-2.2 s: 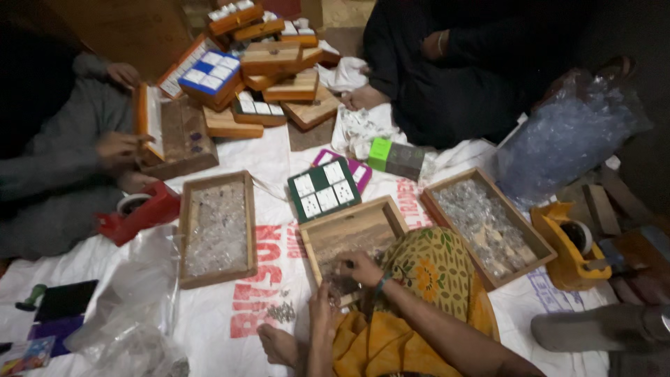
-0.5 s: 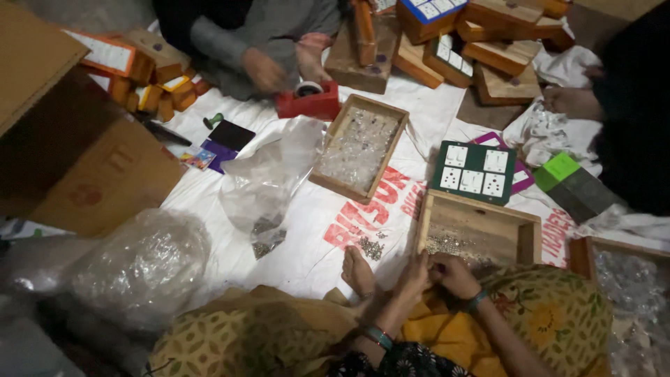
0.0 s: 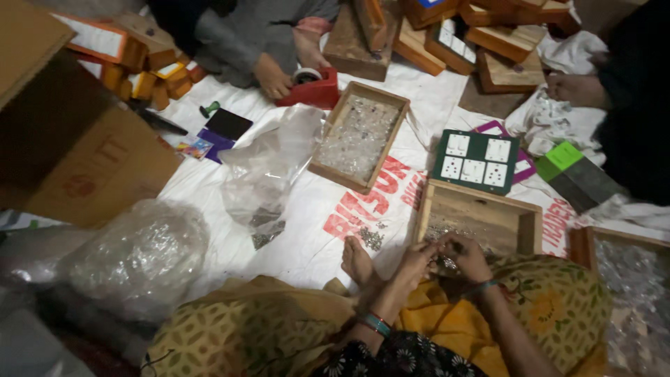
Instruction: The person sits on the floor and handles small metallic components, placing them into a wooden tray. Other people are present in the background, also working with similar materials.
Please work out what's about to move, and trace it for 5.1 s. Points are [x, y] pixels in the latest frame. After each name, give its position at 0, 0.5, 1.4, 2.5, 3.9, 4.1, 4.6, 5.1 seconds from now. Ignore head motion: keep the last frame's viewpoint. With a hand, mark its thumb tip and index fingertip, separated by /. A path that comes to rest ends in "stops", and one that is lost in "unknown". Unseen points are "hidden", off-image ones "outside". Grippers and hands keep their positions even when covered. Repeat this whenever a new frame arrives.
bunch of small metal screws: [433, 262] [422, 260] [403, 257] [403, 248] [392, 258] [394, 256] [398, 252] [397, 250]
left hand: [437, 241]/[440, 248] [427, 252]/[429, 253] [409, 248]/[410, 254] [408, 234]/[409, 243] [392, 236]/[400, 243] [394, 233]/[403, 241] [403, 240]/[407, 244] [402, 243]/[404, 249]
right hand: [439, 247]/[439, 242] [434, 261]/[426, 248] [419, 253]/[417, 247] [419, 235]/[419, 235] [403, 258]/[395, 248] [406, 252]/[399, 246] [409, 239]/[408, 240] [415, 243]/[410, 236]

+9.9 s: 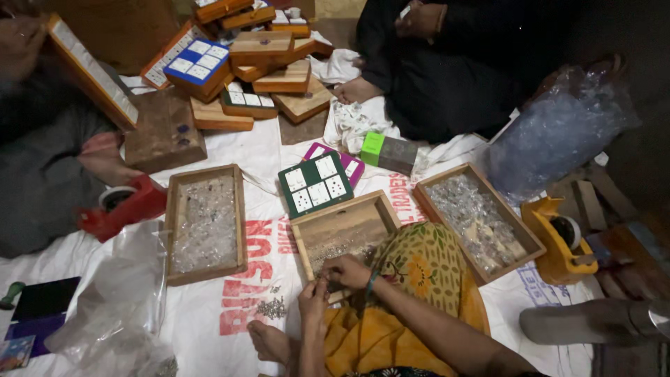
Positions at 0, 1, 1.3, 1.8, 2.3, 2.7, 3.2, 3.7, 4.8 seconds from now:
left hand: [324, 280]/[327, 280] [314, 281]/[323, 278] [311, 280]/[322, 280] [323, 280]/[325, 279] [320, 280]/[324, 281] [325, 282]/[326, 285] [323, 282]/[327, 283] [324, 281]/[328, 284] [313, 282]/[322, 281]
right hand: [326, 274]/[323, 272] [329, 287]/[319, 283] [330, 289]/[325, 286] [324, 273]/[325, 273] [326, 276]/[321, 268] [328, 281]/[324, 275] [331, 279]/[322, 274] [332, 278]/[326, 269] [328, 295]/[327, 290]

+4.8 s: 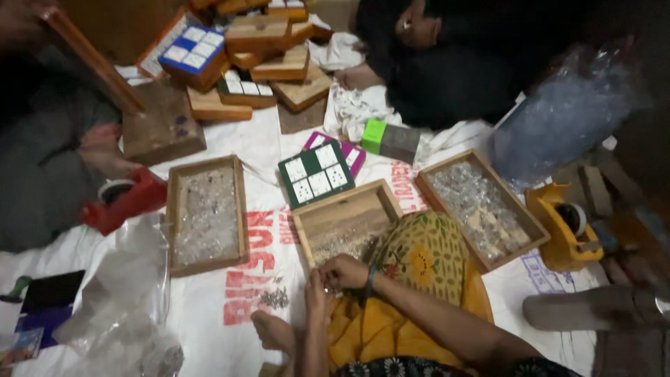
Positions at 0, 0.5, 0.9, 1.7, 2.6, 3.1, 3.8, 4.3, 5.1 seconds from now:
bunch of small metal screws: [328, 287] [329, 286] [327, 284] [325, 279] [324, 279] [326, 279] [324, 278] [327, 280] [325, 272]
left hand: [313, 271]/[323, 270] [314, 269]/[327, 273] [323, 268]/[328, 266] [326, 269]/[329, 271] [327, 270]/[331, 272] [327, 269]/[331, 273] [324, 267]/[328, 272] [323, 267]/[329, 268] [321, 264]/[320, 253]
right hand: [328, 284]/[326, 279] [331, 282]/[326, 278] [325, 267]/[325, 266] [335, 269]/[324, 265] [332, 264]/[330, 262] [335, 267]/[326, 263] [328, 266]/[322, 264] [329, 251]/[329, 253] [327, 266]/[322, 266]

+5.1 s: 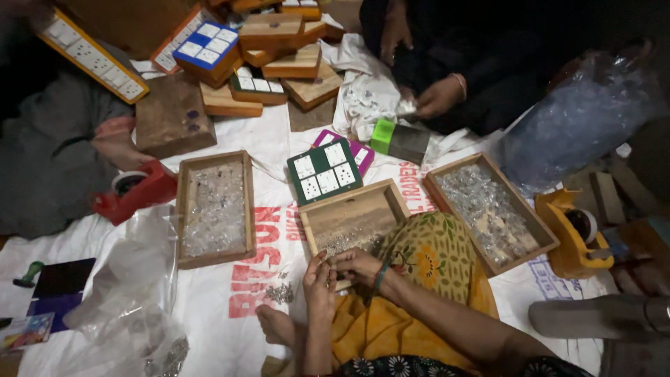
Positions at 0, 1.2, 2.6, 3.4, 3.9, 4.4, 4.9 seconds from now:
left hand: [326, 264]/[325, 253] [327, 266]/[329, 260] [328, 266]/[332, 268] stops

